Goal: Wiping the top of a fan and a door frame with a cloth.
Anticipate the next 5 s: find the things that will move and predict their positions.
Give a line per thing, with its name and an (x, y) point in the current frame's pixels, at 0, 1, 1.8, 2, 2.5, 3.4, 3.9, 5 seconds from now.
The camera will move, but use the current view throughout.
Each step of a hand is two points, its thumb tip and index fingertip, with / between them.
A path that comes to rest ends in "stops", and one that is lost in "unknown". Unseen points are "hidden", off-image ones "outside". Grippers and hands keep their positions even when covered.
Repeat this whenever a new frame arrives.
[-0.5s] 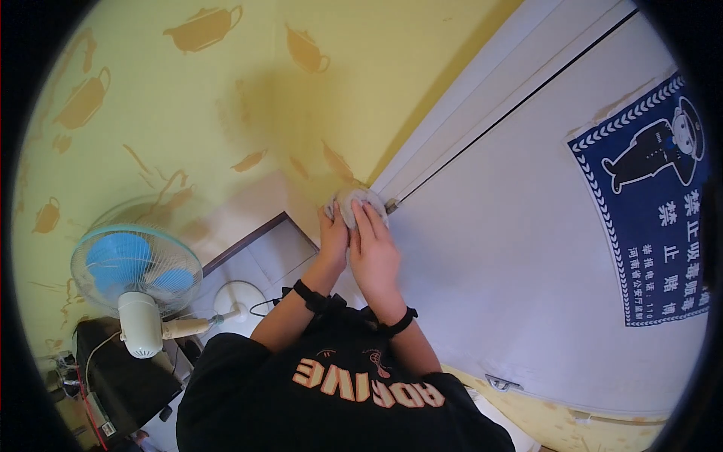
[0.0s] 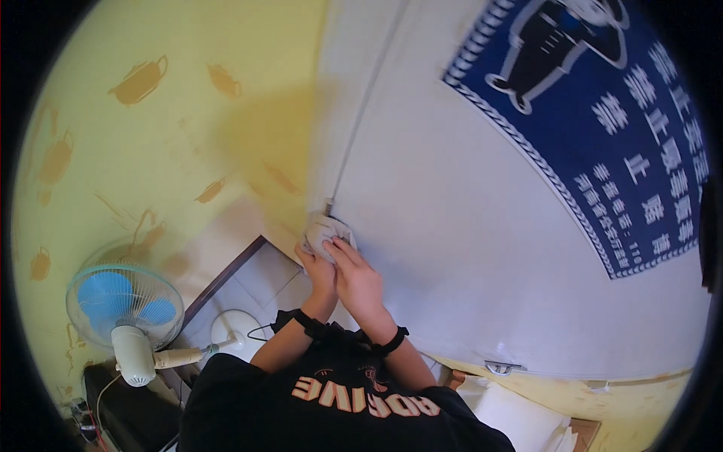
gray cloth: (328, 236) (468, 335) (500, 363) (490, 356) (438, 319) (332, 239) (325, 243) (460, 342)
left hand: (318, 237)/(312, 232) (449, 335)/(451, 326) (493, 369)/(485, 345) (482, 360)/(469, 337) (431, 324)/(409, 305) (327, 242)/(308, 224) (317, 241)/(304, 232) (453, 342)/(442, 330)
right hand: (339, 265)/(330, 242) (488, 369)/(497, 354) (501, 379)/(518, 364) (495, 372)/(511, 356) (449, 335)/(464, 321) (343, 265)/(355, 244) (331, 268)/(341, 248) (463, 364)/(478, 348)

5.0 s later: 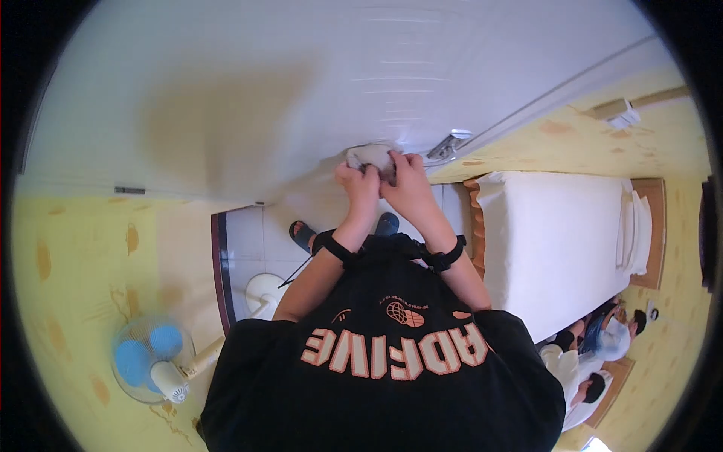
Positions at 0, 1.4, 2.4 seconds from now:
gray cloth: (371, 159) (182, 192) (191, 196)
left hand: (369, 164)/(351, 160) (177, 196)/(168, 198) (184, 194)/(182, 201)
right hand: (382, 182)/(392, 151) (204, 220)/(198, 177) (204, 217)/(202, 188)

